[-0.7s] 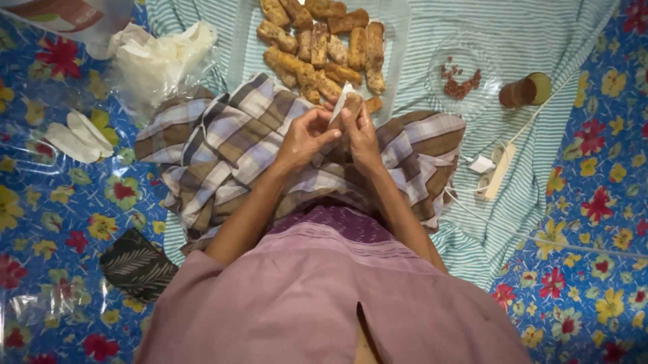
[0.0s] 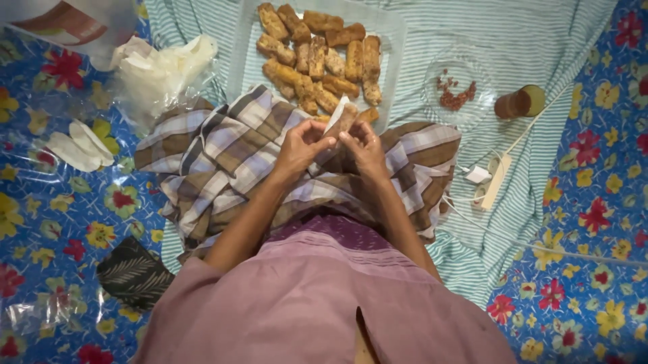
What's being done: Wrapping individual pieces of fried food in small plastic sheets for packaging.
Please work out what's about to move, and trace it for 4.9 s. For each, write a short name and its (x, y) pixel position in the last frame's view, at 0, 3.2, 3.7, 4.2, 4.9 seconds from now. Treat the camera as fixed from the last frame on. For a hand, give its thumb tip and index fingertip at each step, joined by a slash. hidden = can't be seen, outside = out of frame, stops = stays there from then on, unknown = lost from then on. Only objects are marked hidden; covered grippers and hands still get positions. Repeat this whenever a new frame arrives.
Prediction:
right hand: (339, 135)/(345, 130) (383, 130)/(385, 124) (381, 136)/(383, 128) (381, 135)/(385, 128) (385, 144)/(387, 138)

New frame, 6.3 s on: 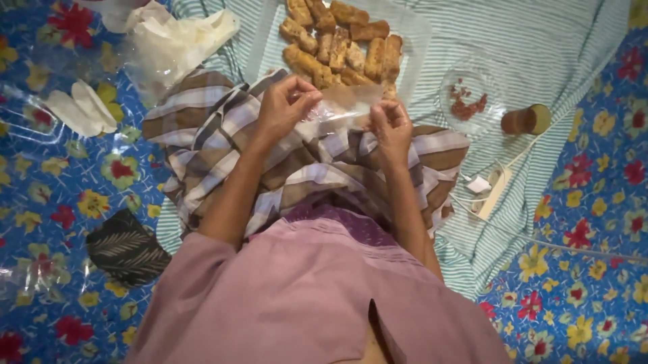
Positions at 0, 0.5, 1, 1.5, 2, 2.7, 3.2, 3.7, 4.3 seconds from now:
small clear plastic sheet: (342, 107) (351, 112) (357, 111) (380, 96) (383, 111) (396, 133) (390, 135) (388, 126) (360, 119)
left hand: (322, 96)/(319, 92) (350, 92)/(347, 87) (364, 85)/(361, 88) (330, 98)/(323, 89) (351, 119)/(346, 107) (369, 138)/(371, 133) (370, 149)/(375, 137) (360, 137)/(358, 126) (349, 141)/(350, 138)
right hand: (375, 106)/(379, 103) (380, 113)/(385, 115) (382, 115)/(385, 119) (424, 106)/(422, 109) (419, 120)/(418, 124) (407, 125)/(412, 108) (409, 126)/(413, 108) (436, 122)/(433, 112) (425, 123)/(417, 115)

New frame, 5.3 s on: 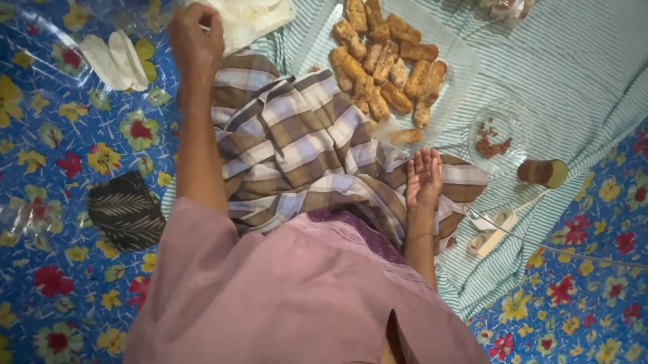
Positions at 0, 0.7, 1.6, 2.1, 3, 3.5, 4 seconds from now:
white oval paper liner: hidden hidden hidden (252, 9) (346, 29) (375, 81) (406, 138)
bunch of white paper liners: (243, 18) (226, 9) (257, 8) outside outside (214, 18) (214, 18)
left hand: (213, 15)/(218, 19) (271, 13)/(269, 17) outside outside outside (346, 79)/(338, 62) (392, 149)/(391, 132)
right hand: (436, 159)/(434, 152) (435, 162)/(435, 155) (353, 102)/(352, 88) (247, 31)/(265, 3) (378, 30)/(362, 17) (405, 87)/(391, 68) (425, 128)/(421, 115)

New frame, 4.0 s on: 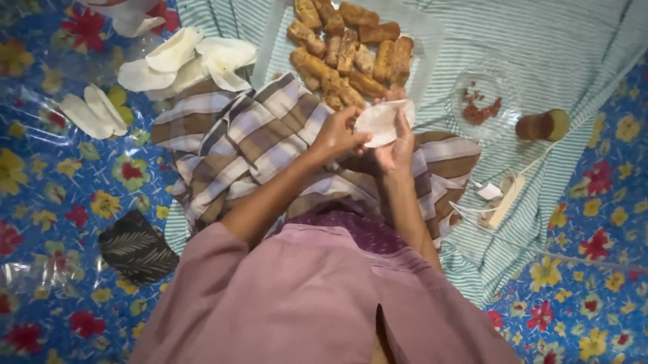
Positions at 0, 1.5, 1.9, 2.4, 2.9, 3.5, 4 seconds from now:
white oval paper liner: (384, 122) (396, 97) (392, 120) (383, 85) (382, 101) (391, 112) (393, 114)
left hand: (371, 137)/(368, 119) (384, 95)/(382, 82) (380, 105)/(380, 88) (367, 83)/(371, 72) (369, 98)/(373, 88) (297, 28)/(299, 28) (325, 74)/(328, 71)
right hand: (401, 108)/(396, 95) (416, 91)/(405, 84) (407, 112)/(396, 105) (408, 97)/(397, 90) (393, 97)/(383, 90) (407, 104)/(396, 96) (408, 108)/(400, 100)

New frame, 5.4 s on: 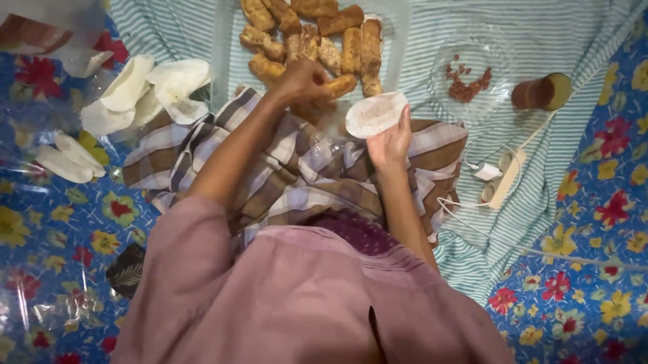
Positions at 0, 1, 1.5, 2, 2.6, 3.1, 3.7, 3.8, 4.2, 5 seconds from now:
small clear plastic sheet: (326, 142) (326, 142) (326, 142) (326, 142) (326, 142) (326, 142) (326, 142) (326, 142) (321, 140) (342, 118)
white oval paper liner: (376, 114) (350, 137) (352, 137) (348, 141) (347, 145) (342, 139) (330, 109) (320, 95) (300, 55) (294, 58)
golden fried roll: (338, 87) (348, 129) (348, 131) (345, 136) (343, 143) (338, 138) (319, 109) (306, 96) (294, 55) (284, 52)
left hand: (329, 94)/(326, 90) (340, 134)/(339, 118) (340, 131)/(327, 109) (336, 137)/(333, 120) (343, 173)/(338, 139) (330, 158)/(333, 131) (314, 128)/(309, 101) (307, 109)/(298, 87) (290, 63)/(288, 46) (277, 75)/(276, 68)
right hand: (409, 105)/(386, 91) (392, 120)/(357, 104) (392, 119)/(359, 106) (384, 121)/(350, 113) (381, 124)/(342, 119) (380, 120)/(347, 117) (373, 105)/(347, 95) (361, 112)/(347, 100) (318, 154)/(322, 125) (358, 131)/(358, 134)

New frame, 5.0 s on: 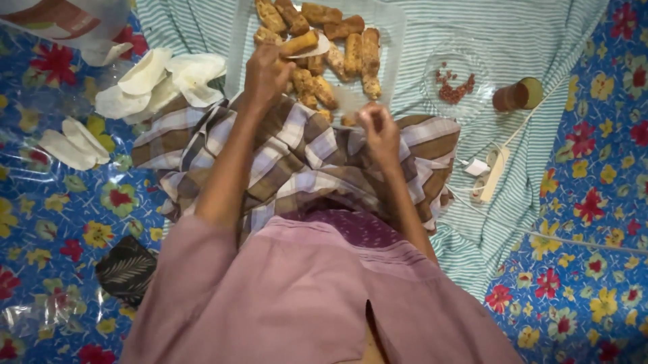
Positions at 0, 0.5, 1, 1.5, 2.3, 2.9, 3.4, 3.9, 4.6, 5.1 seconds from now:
small clear plastic sheet: (349, 104) (343, 100) (341, 102) (345, 102) (339, 89) (337, 59) (329, 86) (330, 92) (356, 105) (352, 114)
left hand: (291, 65)/(290, 58) (312, 98)/(306, 85) (310, 98)/(309, 97) (310, 98)/(309, 101) (289, 87)/(306, 89) (347, 124)/(338, 107) (336, 119)/(331, 115) (325, 113)/(325, 109) (339, 114)/(340, 116) (339, 117)/(338, 115)
right hand: (365, 114)/(365, 117) (389, 113)/(384, 115) (395, 112)/(389, 115) (376, 120)/(371, 121) (380, 107)/(365, 103) (372, 110)/(354, 86) (356, 118)/(343, 98) (352, 118)/(338, 101) (386, 94)/(350, 97) (364, 92)/(351, 88)

